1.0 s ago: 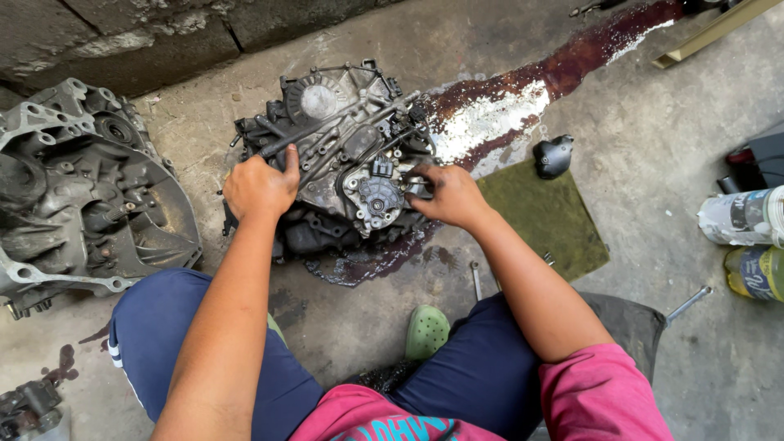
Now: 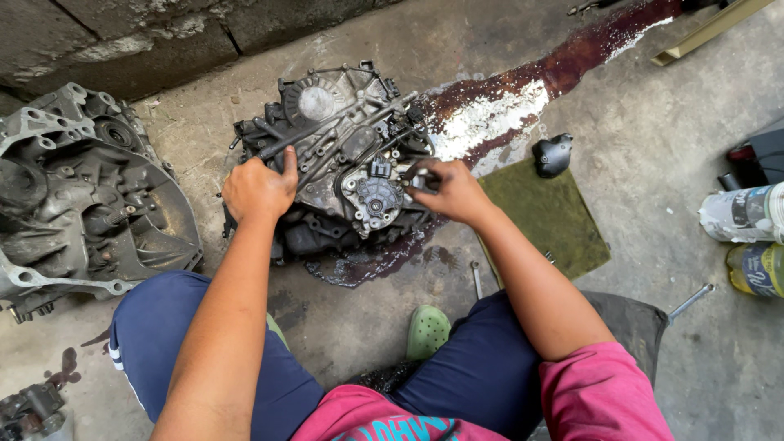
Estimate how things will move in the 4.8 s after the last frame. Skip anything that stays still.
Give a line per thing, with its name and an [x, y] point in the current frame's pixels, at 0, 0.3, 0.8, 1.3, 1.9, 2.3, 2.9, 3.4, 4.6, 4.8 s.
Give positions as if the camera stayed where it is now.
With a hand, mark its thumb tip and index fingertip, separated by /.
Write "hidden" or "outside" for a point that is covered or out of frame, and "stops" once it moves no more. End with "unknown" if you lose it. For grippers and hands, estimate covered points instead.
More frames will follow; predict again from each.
small dark cylindrical metal part: [420, 181] [450, 165] [450, 172] [437, 202] [453, 208] [456, 224] [454, 228] [477, 256] [471, 233] [463, 232]
small steel bolt: hidden hidden hidden hidden [410, 237] [414, 259] [412, 265] [405, 262] [411, 249] [410, 246]
left hand: [292, 151]/[263, 176] [291, 152]/[264, 178] [277, 144]/[244, 144] [397, 229]/[390, 218] [397, 249]/[408, 254] [397, 265]/[411, 264] [396, 270]/[403, 258] [379, 269]/[371, 234] [388, 261]/[387, 250] [387, 256]/[387, 252]
right hand: [411, 191]/[413, 175] [425, 182]/[425, 170] [423, 193]/[421, 181] [407, 215]/[419, 210] [418, 233]/[413, 225] [423, 243]/[416, 238] [428, 251]/[418, 244] [427, 277]/[432, 261] [438, 250]/[439, 249] [433, 247]/[432, 250]

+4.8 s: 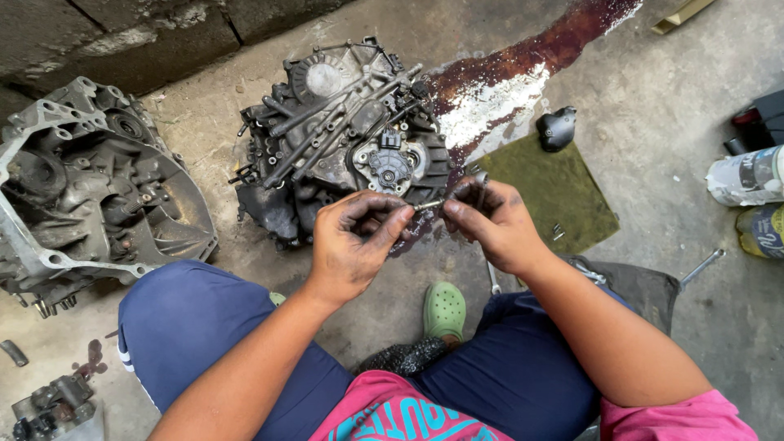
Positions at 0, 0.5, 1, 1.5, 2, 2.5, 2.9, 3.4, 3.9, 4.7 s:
small dark cylindrical metal part: [479, 190] [477, 182] [469, 187] [532, 169] [483, 185] [462, 205] [461, 217] [638, 136] [607, 243] [578, 247]
small steel bolt: [428, 206] [427, 204] [419, 213] [471, 180] [440, 199] [432, 204] [426, 208] [589, 119] hidden hidden
left hand: [406, 214]/[406, 212] [413, 223]/[407, 209] [420, 223]/[415, 202] [389, 192]/[389, 191] [427, 213]/[425, 191] [420, 218]/[419, 216] [417, 221]/[417, 214] [353, 163]/[347, 145] [352, 158]/[328, 129] [333, 183]/[307, 163]
right hand: [450, 207]/[449, 211] [446, 202]/[433, 190] [439, 211]/[433, 198] [488, 190]/[489, 170] [447, 212]/[448, 195] [432, 231]/[434, 181] [427, 232]/[433, 189] [575, 142]/[611, 108] [586, 239]/[611, 230] [563, 244]/[585, 235]

